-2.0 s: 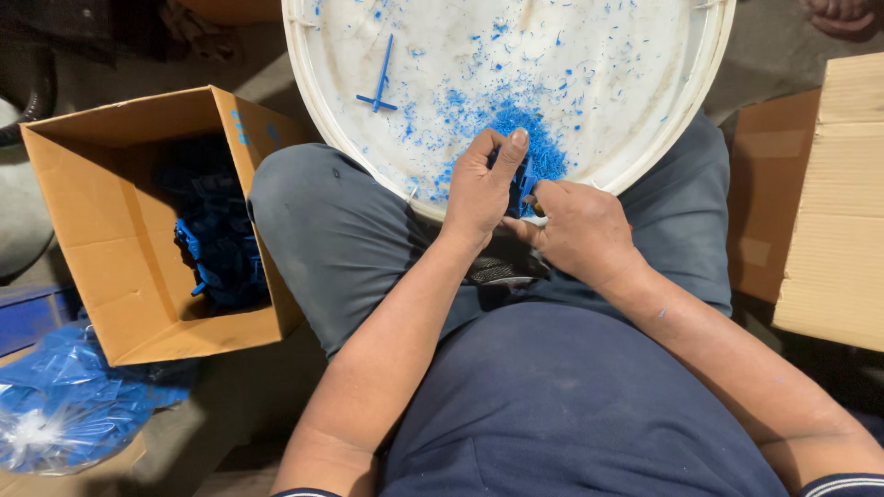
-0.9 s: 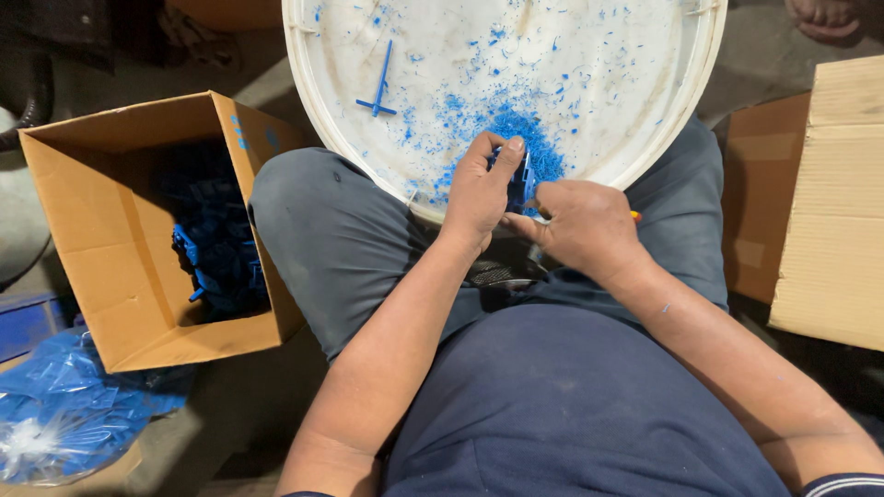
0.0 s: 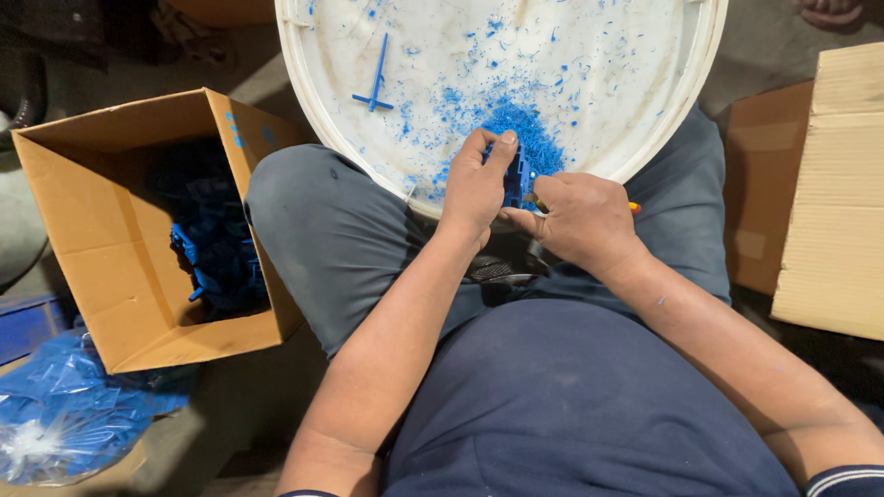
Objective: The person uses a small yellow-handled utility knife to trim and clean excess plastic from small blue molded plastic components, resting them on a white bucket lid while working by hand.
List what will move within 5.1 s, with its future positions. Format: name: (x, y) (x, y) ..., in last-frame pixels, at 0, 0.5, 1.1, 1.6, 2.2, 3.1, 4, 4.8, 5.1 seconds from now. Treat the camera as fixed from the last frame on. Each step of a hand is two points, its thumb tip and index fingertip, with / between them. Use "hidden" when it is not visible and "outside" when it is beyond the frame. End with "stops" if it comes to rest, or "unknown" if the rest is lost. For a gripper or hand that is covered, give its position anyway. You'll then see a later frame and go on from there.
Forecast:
yellow-handled utility knife: (540, 202) (549, 188) (543, 190) (551, 160) (549, 197) (549, 194) (540, 209) (551, 201) (540, 205)
left hand: (510, 136)/(508, 157) (482, 134)/(491, 144) (483, 134)/(491, 143) (507, 139)/(508, 149) (504, 142)/(503, 152) (509, 137)/(506, 152) (518, 143)/(510, 158) (490, 135)/(500, 161) (496, 136)/(500, 169)
right hand: (504, 217)/(551, 210) (512, 196)/(547, 202) (516, 189)/(542, 209) (551, 148)/(557, 152) (532, 201)/(543, 201) (508, 218)/(542, 193) (505, 226)/(546, 220) (513, 224)/(545, 201) (512, 222)/(548, 216)

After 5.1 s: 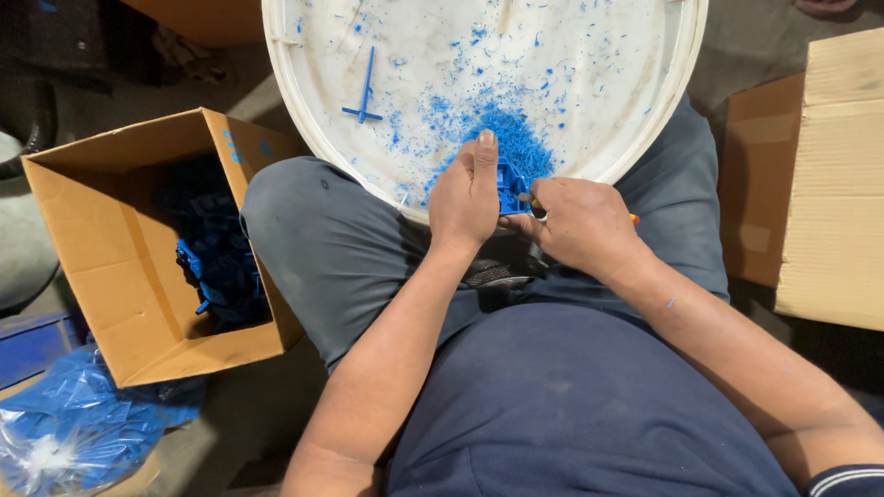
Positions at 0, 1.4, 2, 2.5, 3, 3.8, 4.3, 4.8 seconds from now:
yellow-handled utility knife: (536, 202) (547, 185) (536, 190) (531, 194) (530, 210) (544, 201) stops
left hand: (486, 136)/(495, 168) (503, 155)/(500, 163) (503, 162)/(495, 169) (503, 162)/(493, 171) (504, 159)/(491, 170) (490, 152)/(490, 152) (496, 151)/(501, 172) (498, 151)/(504, 171)
right hand: (508, 220)/(545, 213) (513, 216)/(531, 184) (497, 244)/(532, 200) (495, 239)/(542, 213) (496, 232)/(546, 222) (513, 209)/(537, 210) (509, 212)/(542, 194) (508, 212)/(542, 196)

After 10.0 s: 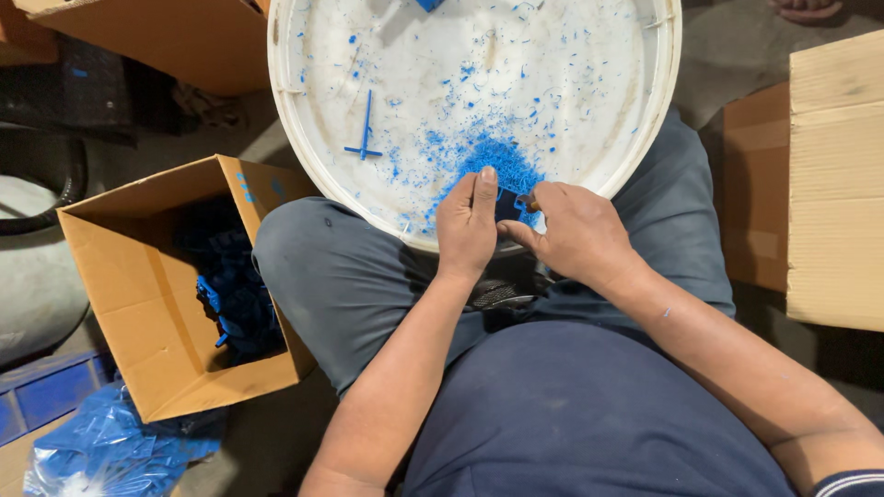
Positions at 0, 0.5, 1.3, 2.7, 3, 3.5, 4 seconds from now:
right hand: (504, 228)/(534, 205) (506, 232)/(541, 229) (508, 226)/(536, 215) (510, 227)/(538, 213) (508, 233)/(537, 216) (499, 255)/(535, 221) (496, 266)/(535, 225)

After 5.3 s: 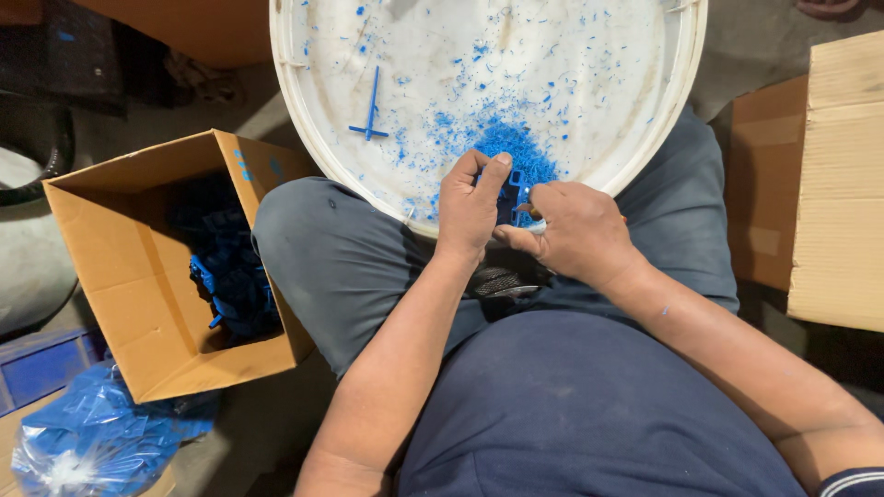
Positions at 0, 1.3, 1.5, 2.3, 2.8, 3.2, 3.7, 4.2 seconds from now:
blue molded plastic component: (510, 197) (504, 198) (504, 195) (498, 184) (492, 175) (504, 198) (497, 197) (498, 193)
yellow-handled utility knife: (533, 210) (528, 217) (529, 220) (535, 206) (534, 201) (534, 167) (536, 205) (539, 202)
left hand: (504, 159)/(499, 183) (497, 155)/(494, 180) (493, 154)/(490, 179) (470, 162)/(479, 158) (462, 145)/(474, 143) (495, 156)/(494, 164) (488, 157)/(487, 165) (487, 151)/(483, 171)
right hand: (497, 238)/(537, 215) (494, 240)/(537, 223) (496, 238)/(542, 237) (503, 209)/(534, 220) (516, 208)/(537, 219) (529, 164)/(542, 163) (525, 209)/(534, 207) (504, 231)/(527, 202)

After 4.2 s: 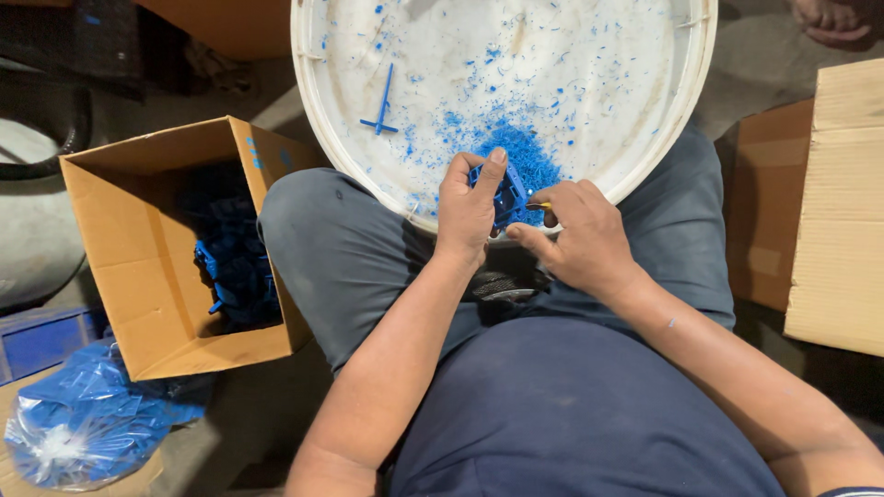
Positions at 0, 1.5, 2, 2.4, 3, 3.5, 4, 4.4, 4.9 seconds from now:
blue molded plastic component: (507, 195) (510, 201) (512, 202) (512, 205) (520, 193) (467, 179) (481, 200) stops
yellow-handled utility knife: (547, 206) (543, 206) (544, 211) (577, 207) (555, 194) (538, 248) (537, 256) (537, 265) (511, 214)
left hand: (498, 152)/(492, 172) (504, 157)/(495, 180) (512, 160)/(499, 184) (513, 159)/(501, 182) (500, 171)/(496, 170) (444, 153)/(450, 156) (470, 178)/(464, 187) (470, 181)/(464, 188) (461, 179)/(457, 186)
right hand: (511, 233)/(536, 206) (505, 232)/(534, 205) (504, 236)/(536, 208) (504, 237)/(549, 231) (531, 195)/(544, 201) (527, 226)/(501, 212) (511, 228)/(496, 241) (505, 242)/(483, 248) (514, 225)/(510, 216)

